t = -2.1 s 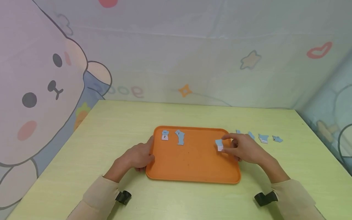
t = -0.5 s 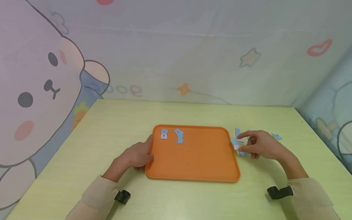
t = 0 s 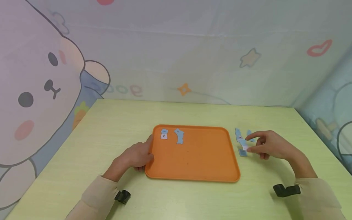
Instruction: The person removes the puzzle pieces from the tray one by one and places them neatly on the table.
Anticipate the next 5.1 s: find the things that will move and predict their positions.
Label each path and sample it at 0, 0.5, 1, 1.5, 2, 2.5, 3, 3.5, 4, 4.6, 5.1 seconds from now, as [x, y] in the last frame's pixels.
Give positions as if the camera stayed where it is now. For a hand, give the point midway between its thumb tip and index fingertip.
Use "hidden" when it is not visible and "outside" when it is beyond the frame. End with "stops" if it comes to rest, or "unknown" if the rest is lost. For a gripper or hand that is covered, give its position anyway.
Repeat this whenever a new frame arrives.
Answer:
small blue and white puzzle piece: [244, 144] [250, 146] [254, 148] [255, 149] [255, 151] stops
right hand: [242, 144] [247, 145] [251, 148] [253, 148] [253, 149] [252, 150] [248, 141] [237, 136] [225, 135] [210, 135] [202, 135]

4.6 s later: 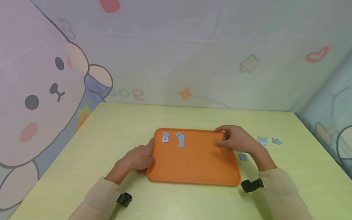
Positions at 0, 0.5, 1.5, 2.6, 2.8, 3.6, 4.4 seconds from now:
right hand: [211, 137] [203, 138] [188, 140] [181, 139] stops

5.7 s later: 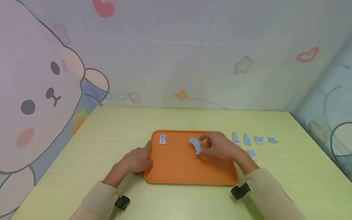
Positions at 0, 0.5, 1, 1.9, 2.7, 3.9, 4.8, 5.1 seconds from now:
long blue puzzle piece: [196, 145] [204, 145] [211, 146] [222, 147] [229, 148] [247, 147] [261, 151] [264, 152]
right hand: [196, 146] [204, 146] [210, 147] [220, 149] [227, 150] [244, 149] [259, 152] [261, 152]

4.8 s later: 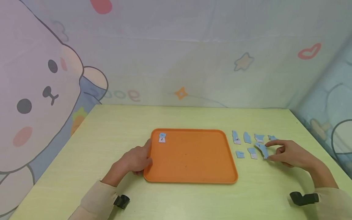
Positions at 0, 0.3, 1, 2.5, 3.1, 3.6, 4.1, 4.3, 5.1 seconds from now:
right hand: [260, 151] [262, 150] [263, 152] [261, 145] [251, 142] [241, 141] [229, 139] [224, 139] [211, 138]

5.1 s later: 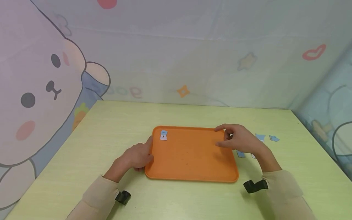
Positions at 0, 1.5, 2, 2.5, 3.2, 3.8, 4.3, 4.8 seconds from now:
right hand: [212, 137] [188, 139] [182, 137] [177, 137] [170, 136] [167, 134] stops

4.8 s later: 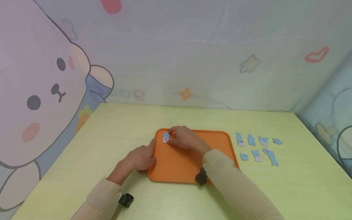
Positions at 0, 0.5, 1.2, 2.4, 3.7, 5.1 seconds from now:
blue and white puzzle piece with a dark mark: [166, 137] [168, 136] [174, 136] [198, 146] [216, 150] [237, 148]
right hand: [167, 137] [170, 134] [176, 135] [198, 145] [215, 148] [235, 148]

